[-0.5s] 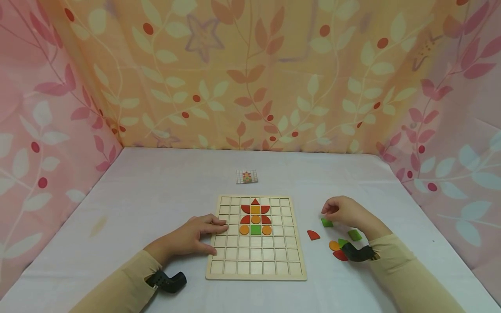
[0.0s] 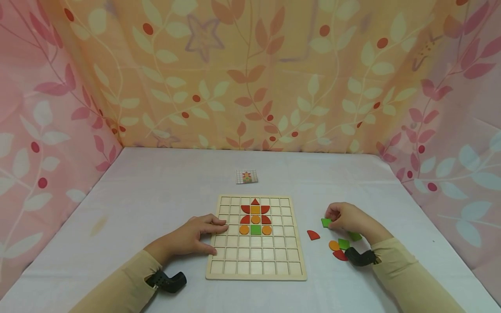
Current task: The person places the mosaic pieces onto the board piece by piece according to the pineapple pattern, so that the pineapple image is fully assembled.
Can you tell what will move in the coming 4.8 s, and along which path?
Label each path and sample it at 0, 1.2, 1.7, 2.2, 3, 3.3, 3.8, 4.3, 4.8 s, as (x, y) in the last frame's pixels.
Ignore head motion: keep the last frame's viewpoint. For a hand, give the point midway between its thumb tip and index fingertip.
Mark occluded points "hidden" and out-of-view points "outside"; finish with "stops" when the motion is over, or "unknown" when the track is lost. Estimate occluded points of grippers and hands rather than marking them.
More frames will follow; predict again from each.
green square tile: (326, 223) (328, 223) (304, 216) (267, 221) (244, 237) stops
right hand: (327, 225) (329, 225) (307, 216) (267, 220) (244, 236) (244, 240) (245, 241) (257, 230) (295, 217)

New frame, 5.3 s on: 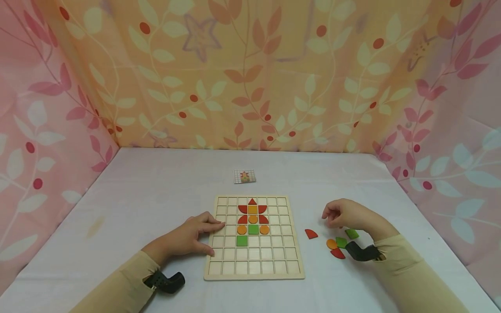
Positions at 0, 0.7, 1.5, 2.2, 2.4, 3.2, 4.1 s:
orange round tile: (331, 244) (331, 244) (331, 240) (314, 224) (302, 221) (263, 232) (254, 240)
right hand: (325, 225) (332, 244) (332, 241) (313, 224) (302, 221) (262, 230) (253, 240)

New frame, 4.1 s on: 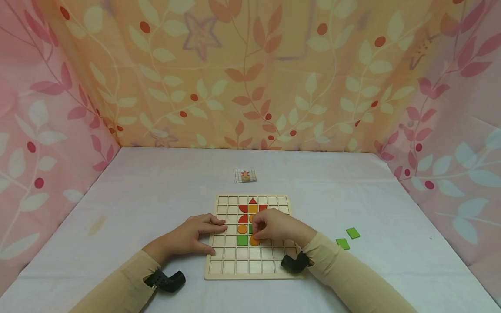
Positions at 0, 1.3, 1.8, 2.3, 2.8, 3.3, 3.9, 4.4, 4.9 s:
green square tile: (353, 233) (353, 233) (353, 233) (353, 233) (353, 233) (353, 233) (353, 230) (328, 215) (293, 218)
right hand: (253, 239) (265, 230) (292, 221) (321, 220) (346, 228) (352, 234) (352, 229) (328, 214) (294, 218)

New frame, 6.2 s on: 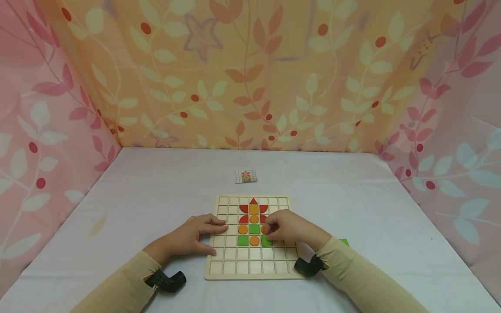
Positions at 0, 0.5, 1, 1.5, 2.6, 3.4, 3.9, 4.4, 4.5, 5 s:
red quarter-circle tile: (312, 234) (312, 234) (312, 234) (312, 234) (311, 233) (278, 231) (255, 239) (245, 251) stops
right hand: (266, 240) (267, 240) (271, 233) (302, 227) (311, 238) (276, 236) (253, 242) (243, 251) stops

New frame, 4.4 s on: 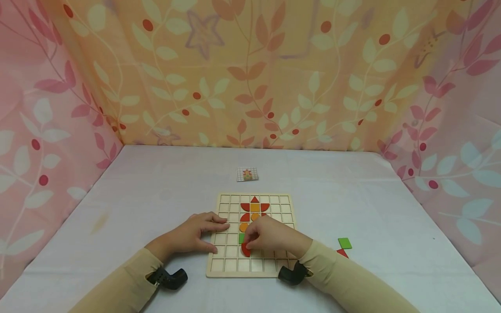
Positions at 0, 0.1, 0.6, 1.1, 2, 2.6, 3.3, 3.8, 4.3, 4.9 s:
green square tile: (344, 243) (344, 243) (344, 243) (344, 243) (344, 243) (344, 243) (344, 243) (345, 244) (344, 244) (314, 224)
right hand: (245, 250) (245, 250) (246, 251) (240, 251) (251, 242) (298, 222) (339, 235) (345, 246) (344, 243) (315, 222)

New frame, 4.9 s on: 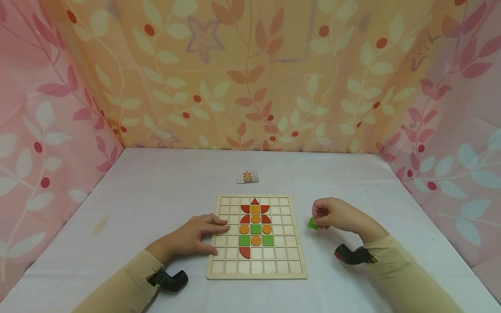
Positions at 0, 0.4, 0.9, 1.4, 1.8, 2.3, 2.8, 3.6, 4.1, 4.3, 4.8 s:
green square tile: (313, 224) (287, 226) (264, 243) (257, 251) stops
right hand: (314, 223) (288, 226) (264, 242) (257, 250) (257, 251) (256, 253) (257, 253) (283, 234) (320, 238) (329, 242) (341, 256)

